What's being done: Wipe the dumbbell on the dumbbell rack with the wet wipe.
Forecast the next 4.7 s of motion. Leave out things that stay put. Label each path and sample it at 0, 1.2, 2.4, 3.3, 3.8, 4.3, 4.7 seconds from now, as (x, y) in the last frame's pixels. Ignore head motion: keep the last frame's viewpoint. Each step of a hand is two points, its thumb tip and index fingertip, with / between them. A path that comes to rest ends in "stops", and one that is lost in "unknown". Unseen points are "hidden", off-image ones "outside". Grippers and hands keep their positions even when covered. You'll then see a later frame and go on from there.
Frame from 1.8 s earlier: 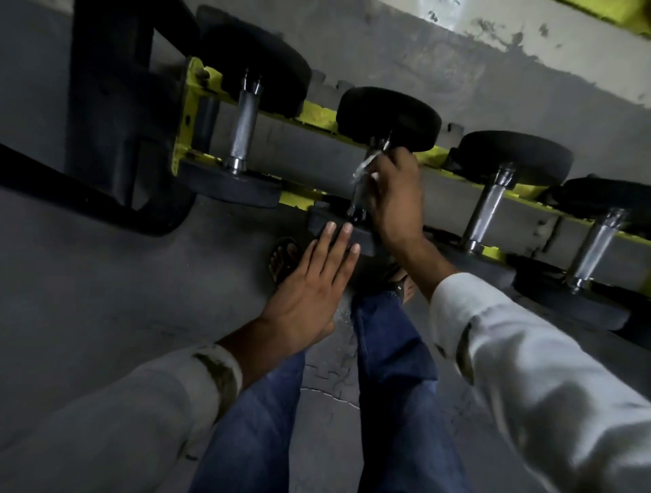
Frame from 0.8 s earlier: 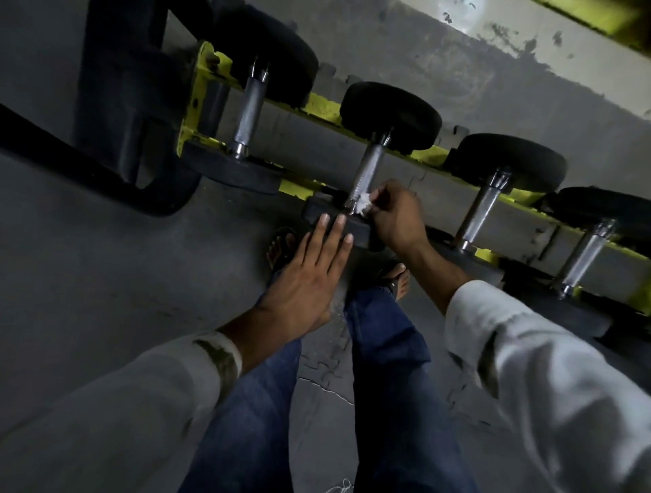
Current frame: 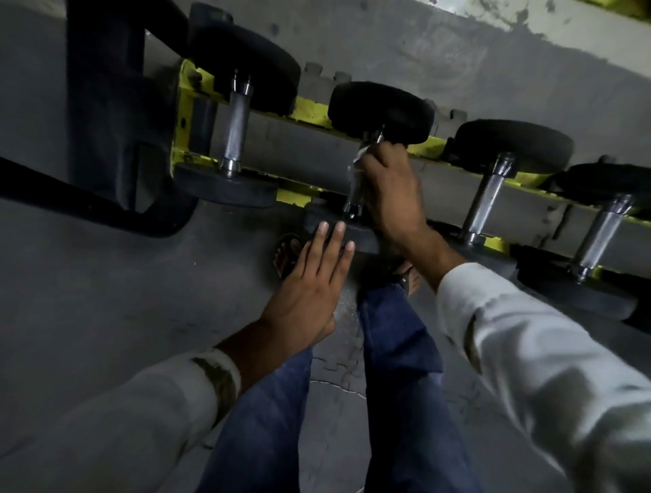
white wet wipe: (358, 163) (378, 167) (350, 186) (495, 201) (499, 198) (504, 196) (511, 180)
left hand: (337, 305)/(342, 235) (343, 305)/(342, 236) (331, 304)/(343, 237) (451, 325)/(484, 269) (463, 342)/(490, 273) (464, 338)/(485, 272) (460, 338)/(484, 272)
right hand: (364, 179)/(361, 166) (383, 152)/(378, 157) (357, 187)/(350, 177) (516, 204)/(492, 193) (488, 228)/(476, 226) (493, 207)/(497, 205) (509, 179)/(513, 174)

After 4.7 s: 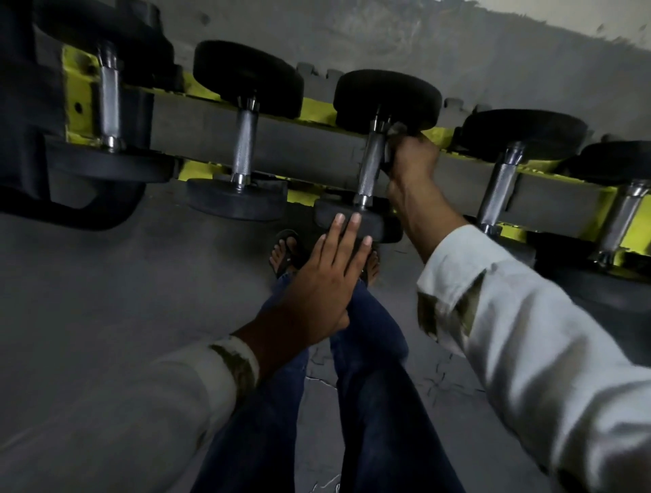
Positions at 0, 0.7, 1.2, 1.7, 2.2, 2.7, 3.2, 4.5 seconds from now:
white wet wipe: (393, 137) (369, 174) (353, 200) (378, 195) (370, 188) (375, 139) hidden hidden
left hand: (350, 303)/(361, 231) (346, 300)/(359, 231) (338, 293)/(353, 225) (348, 289)/(354, 225) (348, 290)/(351, 225) (341, 288)/(351, 225) (343, 291)/(354, 225) (348, 296)/(352, 229)
right hand: (392, 136)/(392, 130) (345, 188)/(352, 181) (360, 202)/(359, 192) (376, 206)/(376, 196) (379, 185)/(369, 189) (386, 139)/(387, 138) (347, 191)/(354, 185) (344, 193)/(349, 190)

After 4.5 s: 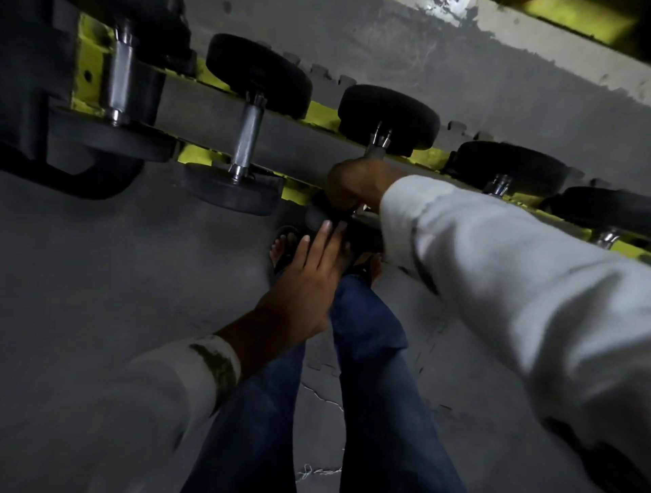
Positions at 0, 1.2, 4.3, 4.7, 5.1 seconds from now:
white wet wipe: hidden (376, 157) (326, 199) (381, 199) (385, 171)
left hand: (327, 297)/(339, 234) (324, 295)/(342, 234) (327, 284)/(343, 230) (323, 290)/(343, 230) (322, 289)/(343, 231)
right hand: (338, 198)/(343, 196) (382, 157)/(384, 157) (339, 201)/(351, 199) (373, 201)/(371, 209) (383, 163)/(376, 166)

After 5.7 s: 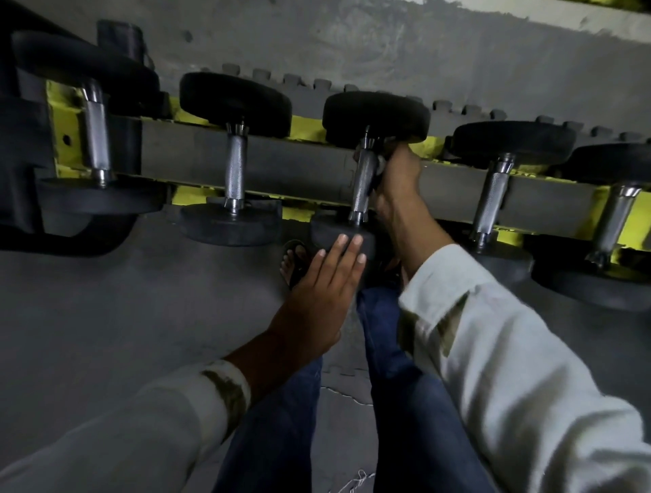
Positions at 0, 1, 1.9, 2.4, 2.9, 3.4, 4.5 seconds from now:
white wet wipe: (378, 165) (342, 216) (348, 203) (350, 160) (359, 150) (353, 219) hidden
right hand: (390, 143)/(375, 144) (356, 208)/(346, 199) (361, 203)/(358, 187) (385, 146)/(362, 141) (372, 164)/(372, 151) (359, 215)/(350, 209) (383, 149)/(368, 142)

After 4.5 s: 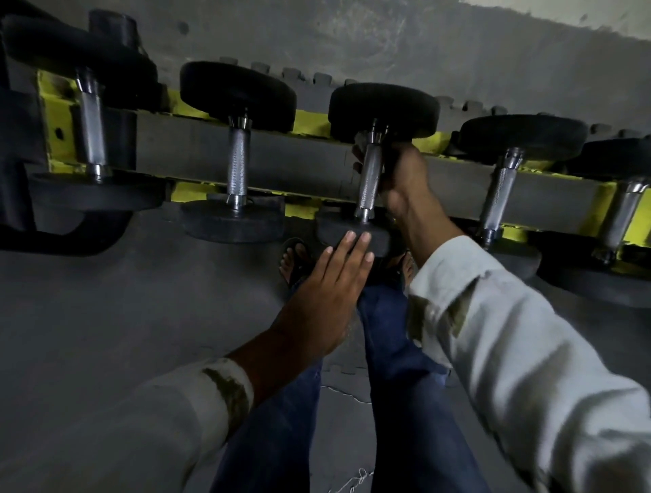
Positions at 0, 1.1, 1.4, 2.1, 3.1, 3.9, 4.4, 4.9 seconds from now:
white wet wipe: hidden hidden hidden (369, 182) (371, 150) (377, 186) (380, 207) (382, 212)
left hand: (349, 295)/(364, 241) (352, 299)/(364, 243) (356, 300)/(363, 241) (359, 300)/(363, 243) (348, 307)/(359, 244) (357, 301)/(363, 242) (360, 299)/(362, 241) (359, 304)/(361, 244)
right hand: (390, 143)/(375, 136) (351, 164)/(356, 166) (342, 213)/(350, 201) (378, 189)/(377, 171) (385, 149)/(385, 138) (340, 206)/(346, 203) (377, 213)/(379, 208) (383, 224)/(388, 214)

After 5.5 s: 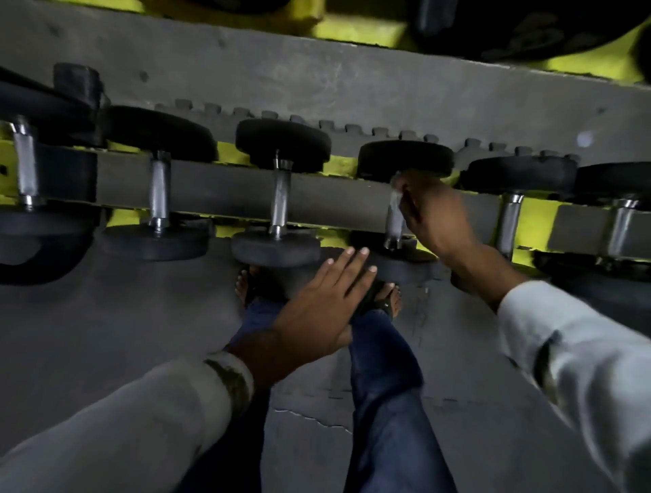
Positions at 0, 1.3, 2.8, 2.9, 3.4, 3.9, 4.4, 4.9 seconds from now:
white wet wipe: (397, 193) (412, 203) hidden hidden (394, 210) (395, 201) (395, 193) (379, 229)
left hand: (347, 324)/(366, 262) (388, 357)/(391, 267) (376, 347)/(392, 266) (379, 346)/(391, 266) (385, 321)/(391, 265) (388, 318)/(388, 266) (384, 326)/(386, 266) (388, 333)/(392, 267)
right hand: (402, 198)/(398, 186) (411, 192)/(410, 193) (376, 242)/(380, 237) (379, 242)/(383, 233) (404, 204)/(399, 194) (408, 184)/(391, 182) (405, 196)/(402, 190) (390, 223)/(384, 216)

